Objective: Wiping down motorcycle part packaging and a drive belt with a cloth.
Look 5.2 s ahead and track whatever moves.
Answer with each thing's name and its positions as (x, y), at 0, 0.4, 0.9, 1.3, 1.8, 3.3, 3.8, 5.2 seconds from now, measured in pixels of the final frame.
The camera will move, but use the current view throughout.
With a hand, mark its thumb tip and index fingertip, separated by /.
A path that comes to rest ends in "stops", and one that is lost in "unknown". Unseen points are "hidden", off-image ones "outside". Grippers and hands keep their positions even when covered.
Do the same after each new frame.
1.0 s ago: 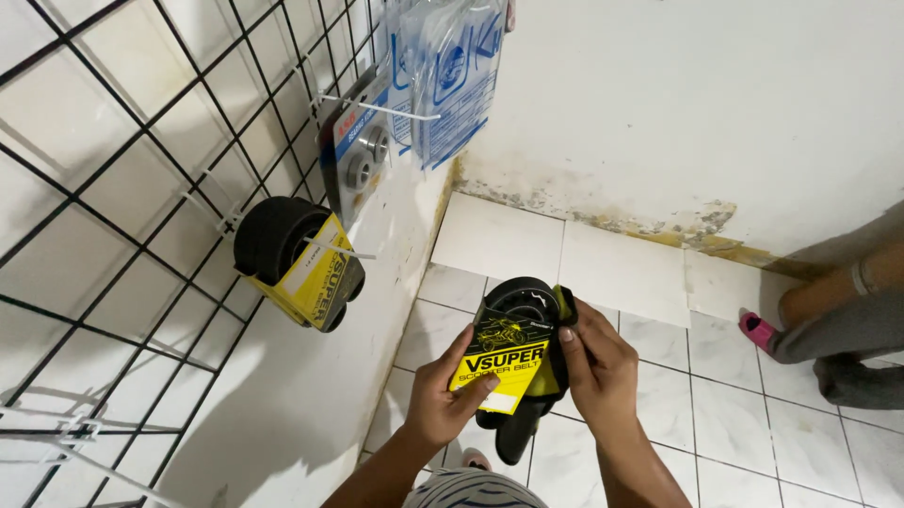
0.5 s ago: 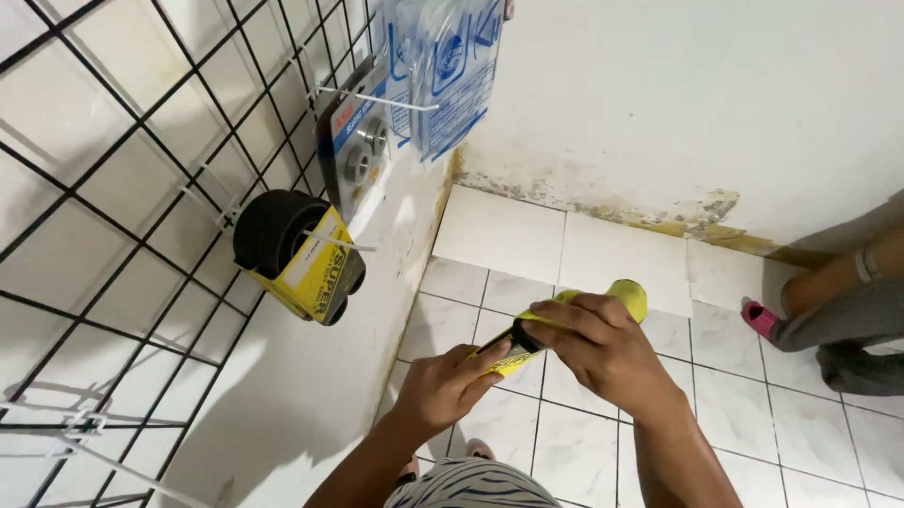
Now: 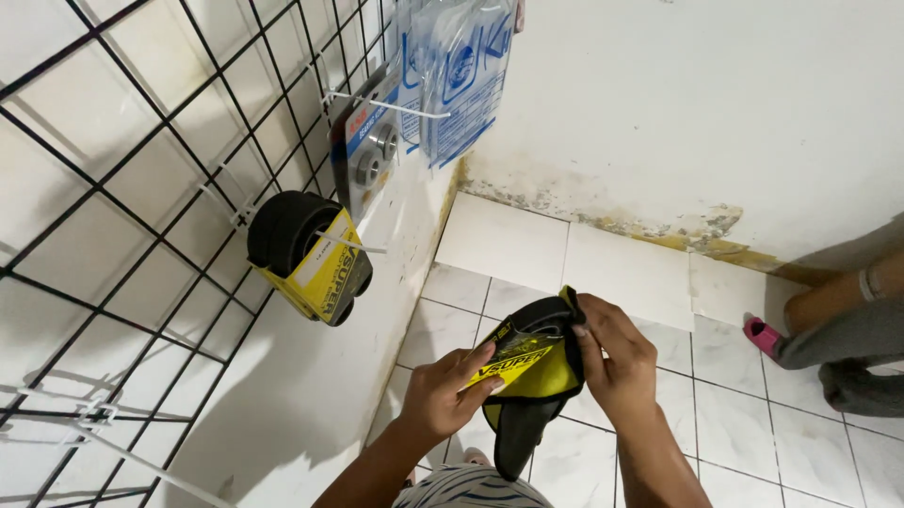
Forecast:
yellow and dark grey cloth: (540, 388) (593, 358) (551, 384) (558, 376) (566, 365) (553, 350) (566, 357) (549, 364)
left hand: (497, 380)/(492, 340) (501, 383)/(508, 347) (502, 389)/(506, 346) (504, 389)/(503, 341) (510, 379)/(498, 329) (511, 371)/(495, 319) (511, 374)/(496, 320) (507, 380)/(491, 326)
right hand: (578, 327)/(575, 302) (602, 325)/(597, 300) (560, 342)/(549, 312) (571, 328)/(567, 298) (579, 319)/(579, 288) (545, 327)/(531, 301) (567, 315)/(557, 294) (542, 338)/(529, 309)

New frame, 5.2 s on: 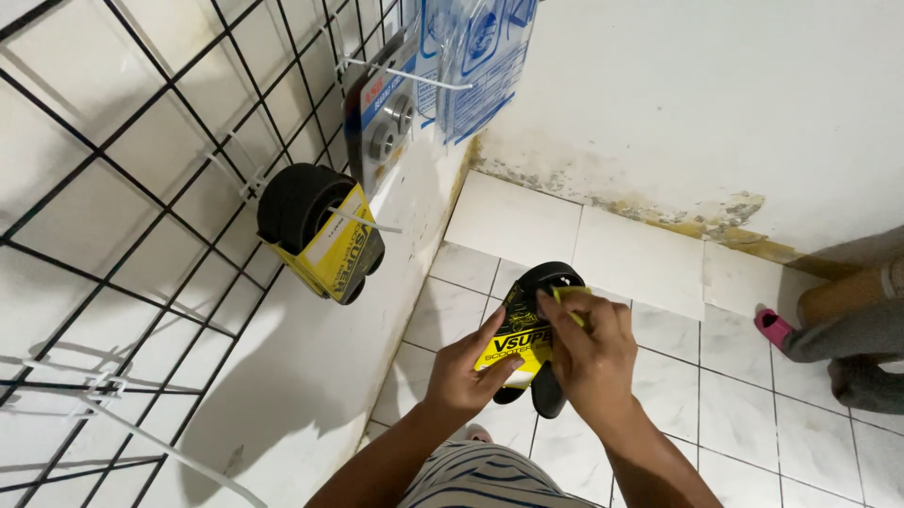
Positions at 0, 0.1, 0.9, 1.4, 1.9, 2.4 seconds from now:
yellow and dark grey cloth: (559, 350) (556, 353) (572, 364) stops
right hand: (553, 323)/(542, 293) (555, 313)/(545, 290) (576, 322)/(565, 294) (572, 316)/(561, 297) (563, 329)/(550, 303) (575, 318)/(563, 296)

